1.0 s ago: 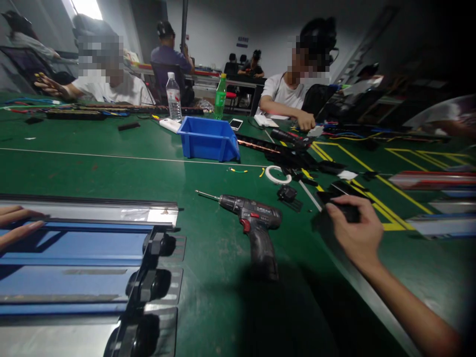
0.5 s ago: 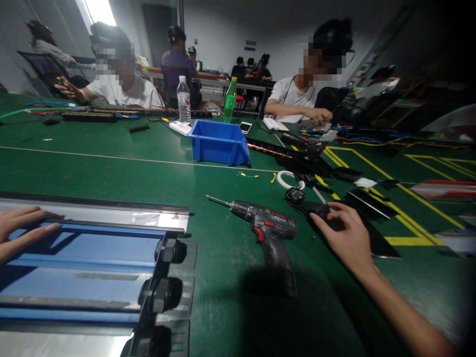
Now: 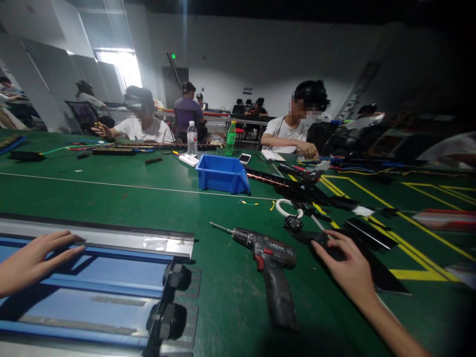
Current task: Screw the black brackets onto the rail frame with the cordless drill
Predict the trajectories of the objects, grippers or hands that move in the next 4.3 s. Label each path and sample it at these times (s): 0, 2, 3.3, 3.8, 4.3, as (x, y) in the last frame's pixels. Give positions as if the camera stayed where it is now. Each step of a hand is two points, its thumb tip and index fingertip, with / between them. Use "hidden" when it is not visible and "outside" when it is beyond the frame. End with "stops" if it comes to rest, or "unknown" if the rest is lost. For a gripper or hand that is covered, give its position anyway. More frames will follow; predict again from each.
left hand: (73, 253)/(82, 241) (146, 258)/(144, 258) unknown
right hand: (316, 246)/(328, 249) (273, 309)/(273, 325) outside outside outside

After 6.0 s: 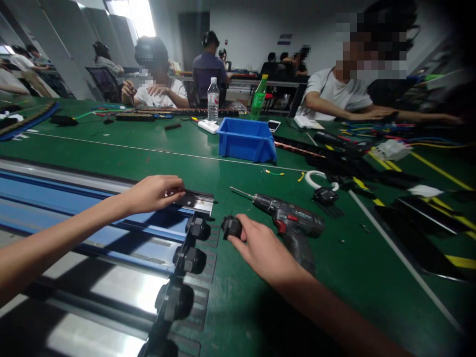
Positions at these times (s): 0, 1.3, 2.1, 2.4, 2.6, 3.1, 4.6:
black plastic bracket: (231, 227) (217, 210) stops
left hand: (184, 194)/(181, 195) (192, 202)/(196, 198) (189, 203)/(193, 197) (189, 203)/(192, 198) (189, 204)/(193, 198) stops
right hand: (233, 238)/(233, 230) (224, 223)/(219, 212) (365, 198)/(369, 204) (367, 215)/(367, 220) (362, 220)/(368, 223) unknown

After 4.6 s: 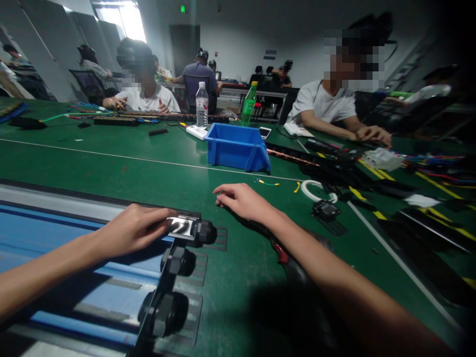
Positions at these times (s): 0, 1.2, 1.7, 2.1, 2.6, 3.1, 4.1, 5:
black and red cordless drill: (289, 253) (289, 253) (289, 253) (289, 253) (289, 253) (289, 253) (296, 254) (316, 254)
right hand: (219, 196)/(212, 196) (222, 191)/(220, 195) (217, 202)/(218, 207) (218, 204)/(219, 210) (218, 203)/(222, 211) (255, 187)/(253, 190) (286, 270)/(305, 296) (317, 279)/(318, 289)

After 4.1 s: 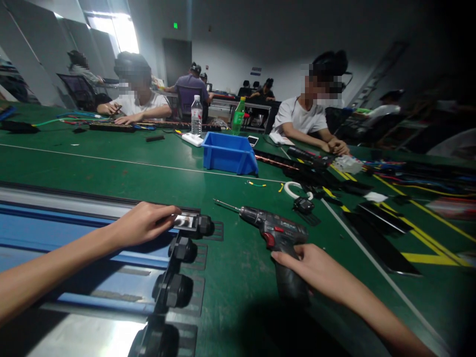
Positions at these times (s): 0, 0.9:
black and red cordless drill: (280, 239) (293, 236)
right hand: (272, 252)/(288, 271) (294, 254)/(297, 265)

